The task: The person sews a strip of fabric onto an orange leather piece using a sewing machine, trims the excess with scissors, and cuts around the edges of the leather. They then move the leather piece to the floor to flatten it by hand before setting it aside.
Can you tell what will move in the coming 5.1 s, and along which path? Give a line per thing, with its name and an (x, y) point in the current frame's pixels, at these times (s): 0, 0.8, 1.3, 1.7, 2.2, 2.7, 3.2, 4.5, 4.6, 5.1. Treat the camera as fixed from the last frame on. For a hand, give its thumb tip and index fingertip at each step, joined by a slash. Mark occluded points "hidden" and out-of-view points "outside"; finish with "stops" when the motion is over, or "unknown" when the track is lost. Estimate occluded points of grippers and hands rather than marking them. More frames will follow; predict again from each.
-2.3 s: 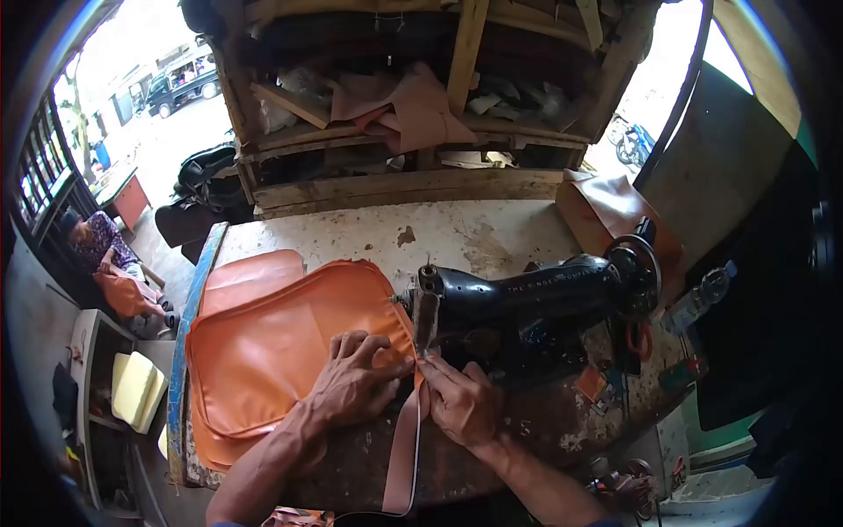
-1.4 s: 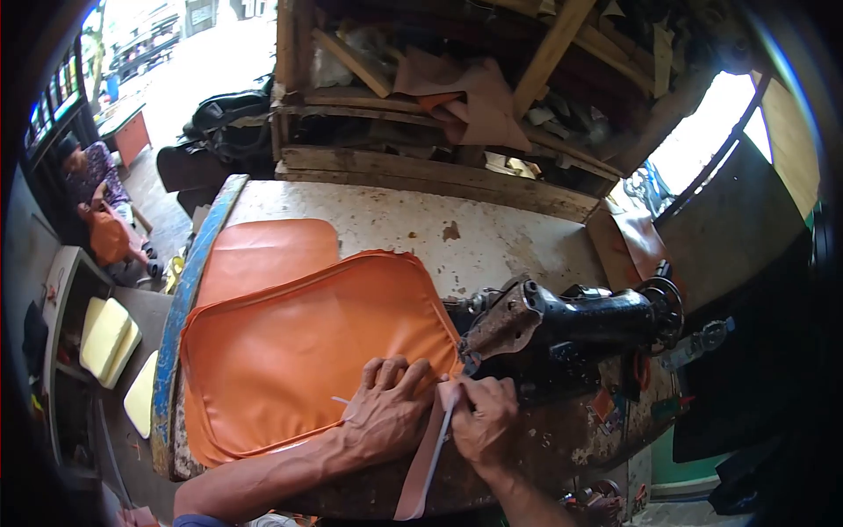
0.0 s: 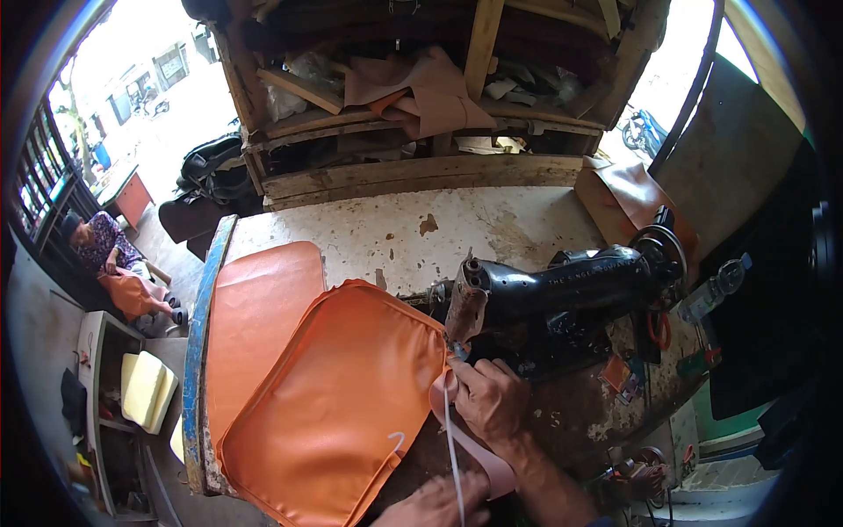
orange leather panel with piped edge: (336, 402) (347, 394) (347, 394) (358, 398) (352, 398) (352, 402) (349, 406) (373, 415) (374, 415) (384, 411)
long pinkish fabric strip: (469, 445) (457, 440) (455, 441) (453, 444) (449, 443) (440, 451) (421, 429) (449, 422) (447, 420) (465, 442)
thin white piping cord: (452, 448) (428, 441) (431, 441) (421, 435) (421, 426) (416, 433) (410, 433) (453, 409) (453, 408) (460, 390)
left hand: (481, 524)/(479, 482) (392, 473)/(397, 451) (402, 487)/(406, 458) (396, 426)/(416, 411) (422, 386)/(443, 365) (417, 390)/(448, 371) (423, 395)/(447, 373) (433, 388)/(457, 356) (431, 388)/(455, 356) (458, 409)/(454, 404)
right hand: (457, 378)/(455, 360) (454, 380)/(448, 364) (452, 377)/(448, 363) (446, 383)/(447, 366) (450, 385)/(448, 369) (449, 408)/(451, 388) (424, 429)/(425, 412) (462, 414)/(461, 391) (460, 414)/(459, 391) (670, 385)/(669, 374)

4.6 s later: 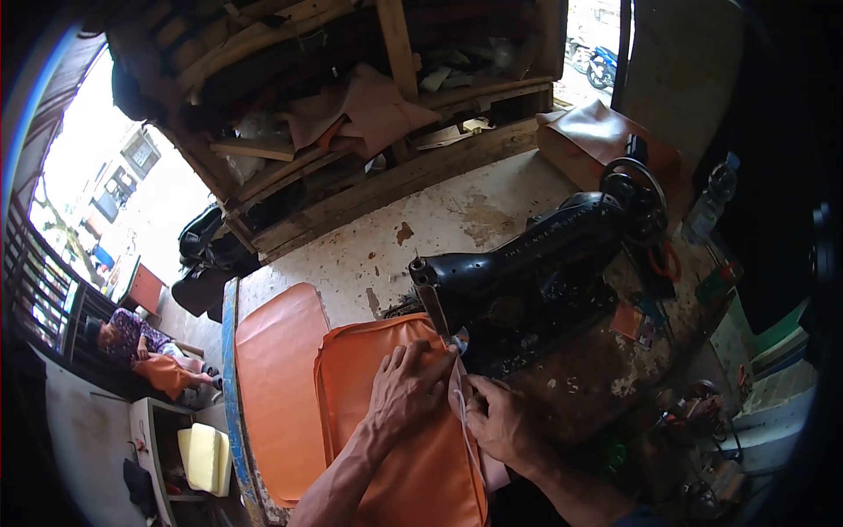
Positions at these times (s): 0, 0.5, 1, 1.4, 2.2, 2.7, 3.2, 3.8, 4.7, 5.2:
orange leather panel with piped edge: (398, 422) (401, 416) (397, 434) (397, 434) (397, 434) (397, 434) (399, 441) (399, 439) (402, 454) (402, 454)
long pinkish fabric strip: (464, 411) (486, 428) (486, 428) (486, 428) (486, 428) (486, 428) (486, 428) (467, 415) (478, 424) (441, 452)
thin white piping cord: (460, 399) (460, 381) (482, 397) (467, 398) (454, 404) (459, 403) hidden hidden (471, 452) (462, 425)
orange-handled scissors: (661, 257) (661, 257) (662, 250) (683, 345) (534, 400) (538, 400) (570, 384) (591, 379) stops
left hand: (439, 384)/(453, 349) (461, 399)/(457, 395) (470, 405)/(451, 403) (472, 416)/(451, 412) (460, 423)/(447, 422) (456, 427)/(449, 428) (467, 504)/(458, 488) (438, 409)/(442, 400) (466, 435)/(471, 430) (420, 432)/(440, 420)
right hand: (468, 403)/(463, 381) (677, 321)/(674, 309) (666, 246)/(675, 241) (677, 367)/(698, 323) (530, 430)/(519, 391) (540, 431)/(523, 397) (574, 394)/(583, 358) (491, 454)/(485, 437) (500, 458)/(483, 431) (423, 514)/(402, 480)

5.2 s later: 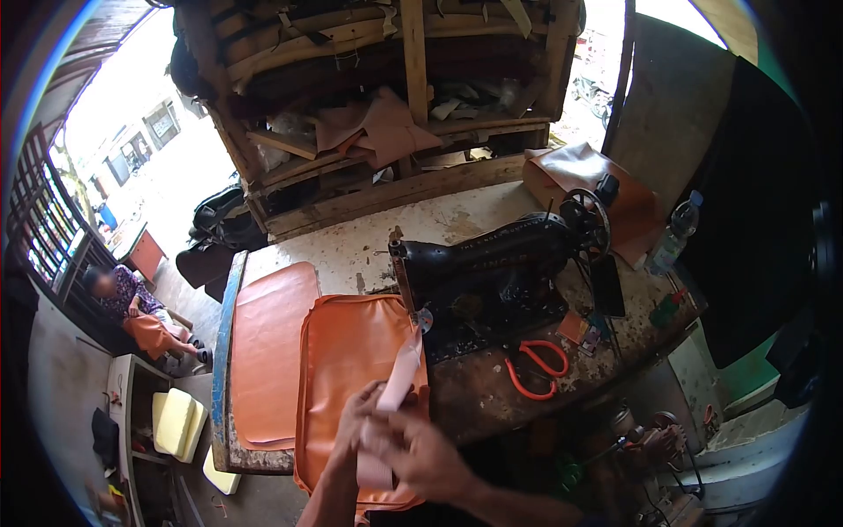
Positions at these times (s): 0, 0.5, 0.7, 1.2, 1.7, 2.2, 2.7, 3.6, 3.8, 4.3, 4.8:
long pinkish fabric strip: (393, 402) (405, 438) (410, 441) (419, 438) (418, 435) stops
thin white piping cord: (413, 380) (409, 355) (409, 355) (409, 355) hidden hidden hidden hidden hidden hidden hidden
left hand: (378, 383)/(397, 380) (411, 393)/(401, 392) (413, 395)/(405, 396) (419, 398)/(408, 402) (422, 403)/(408, 372) (423, 405)/(406, 367) (417, 410)/(423, 372) (420, 407)/(421, 369) (420, 408)/(420, 371) (419, 405)/(411, 359) (417, 405)/(413, 358)
right hand: (366, 439)/(356, 411) (420, 425)/(417, 406) (424, 394)/(423, 382) (423, 381)/(425, 373) (419, 347)/(421, 349) (417, 345)/(420, 346) (419, 342)/(424, 343) (427, 346)/(417, 346) (427, 347)/(416, 347) (423, 348)/(414, 349) (435, 347)/(420, 344)

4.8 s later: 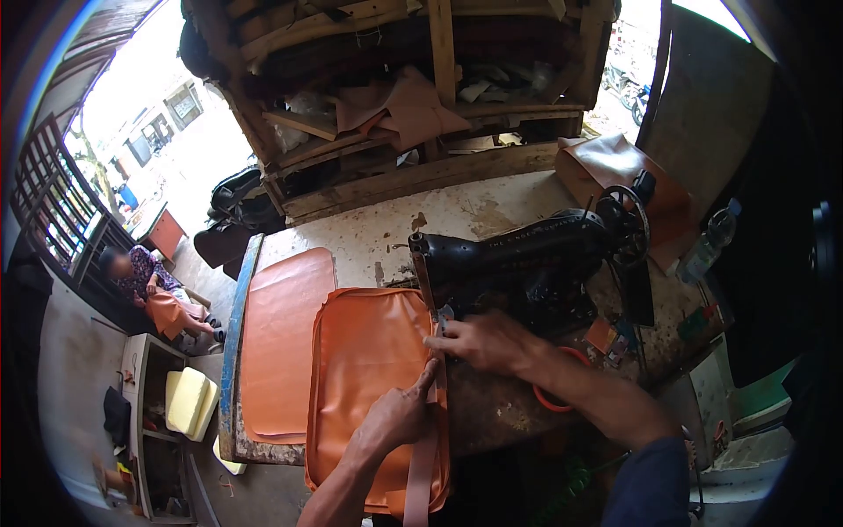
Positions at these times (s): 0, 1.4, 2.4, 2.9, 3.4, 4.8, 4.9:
long pinkish fabric strip: (425, 435) (426, 425) (428, 433) (431, 432) (421, 423) (434, 360) (434, 361)
orange-handled scissors: (553, 373) (495, 367) (542, 364) (516, 411) (503, 430) (554, 399) (554, 399)
left hand: (431, 408)/(430, 358) (433, 407)/(433, 363) (434, 409)/(429, 366) (429, 403)/(420, 397) (419, 414)/(427, 424) (429, 393)/(427, 387) (432, 393)/(430, 383)
right hand: (454, 349)/(438, 345) (503, 387)/(491, 355) (540, 365)/(539, 331) (505, 420)/(510, 385) (492, 455)/(497, 426) (443, 410)/(443, 397) (441, 408)/(443, 397)

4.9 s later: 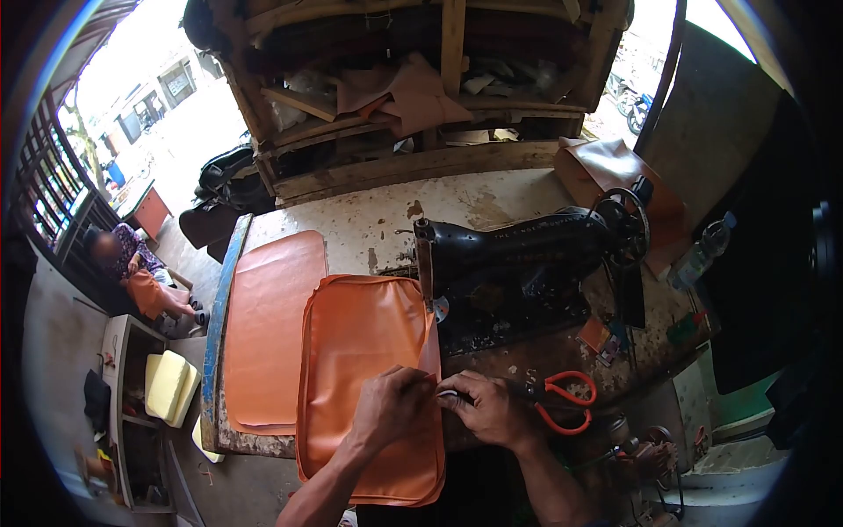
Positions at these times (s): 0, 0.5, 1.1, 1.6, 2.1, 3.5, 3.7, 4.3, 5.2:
thin white piping cord: (447, 393) (442, 370) hidden hidden hidden hidden hidden hidden hidden
left hand: (427, 386)/(425, 375) (429, 378)/(423, 379) (425, 380)/(417, 379) (424, 378)/(414, 380) (424, 380)/(415, 388) (434, 390)/(423, 395) (433, 394)/(425, 390) (437, 399)/(436, 381) (442, 405)/(442, 385)
right hand: (437, 402)/(438, 390) (439, 388)/(441, 383) (443, 374)/(439, 364) (438, 377)/(442, 374) (447, 405)/(442, 388) (446, 385)/(432, 368) (450, 374)/(437, 356) (456, 377)/(441, 359) (457, 383)/(439, 363)

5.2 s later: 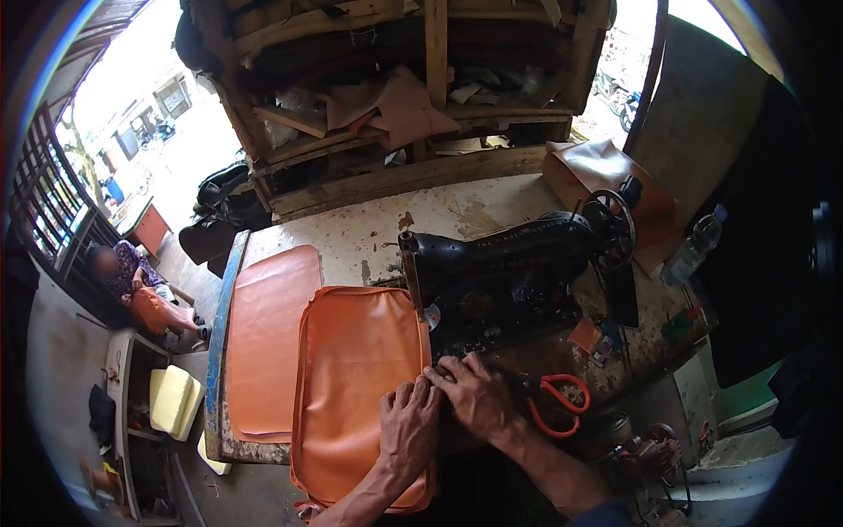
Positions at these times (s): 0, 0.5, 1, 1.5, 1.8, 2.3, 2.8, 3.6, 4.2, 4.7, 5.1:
orange leather panel with piped edge: (361, 397) (362, 398) (368, 398) (376, 401) (376, 404) (377, 408) (373, 408) (375, 396) (373, 388) (373, 379) (372, 375)
left hand: (435, 410)/(435, 391) (417, 340)/(407, 347) (417, 349)/(409, 346) (427, 377)/(428, 362) (429, 377)/(428, 359) (430, 381)/(429, 363) (432, 391)/(431, 362) (432, 386)/(432, 350) (431, 370)/(431, 341) (431, 358)/(433, 334) (428, 352)/(430, 331)
right hand: (449, 388)/(431, 370) (444, 395)/(430, 377) (438, 396)/(427, 378) (458, 412)/(447, 393) (460, 470)/(437, 453) (458, 480)/(437, 465) (468, 469)/(447, 456) (477, 316)/(475, 308) (502, 348)/(498, 337) (482, 411)/(481, 395) (481, 418)/(475, 402)

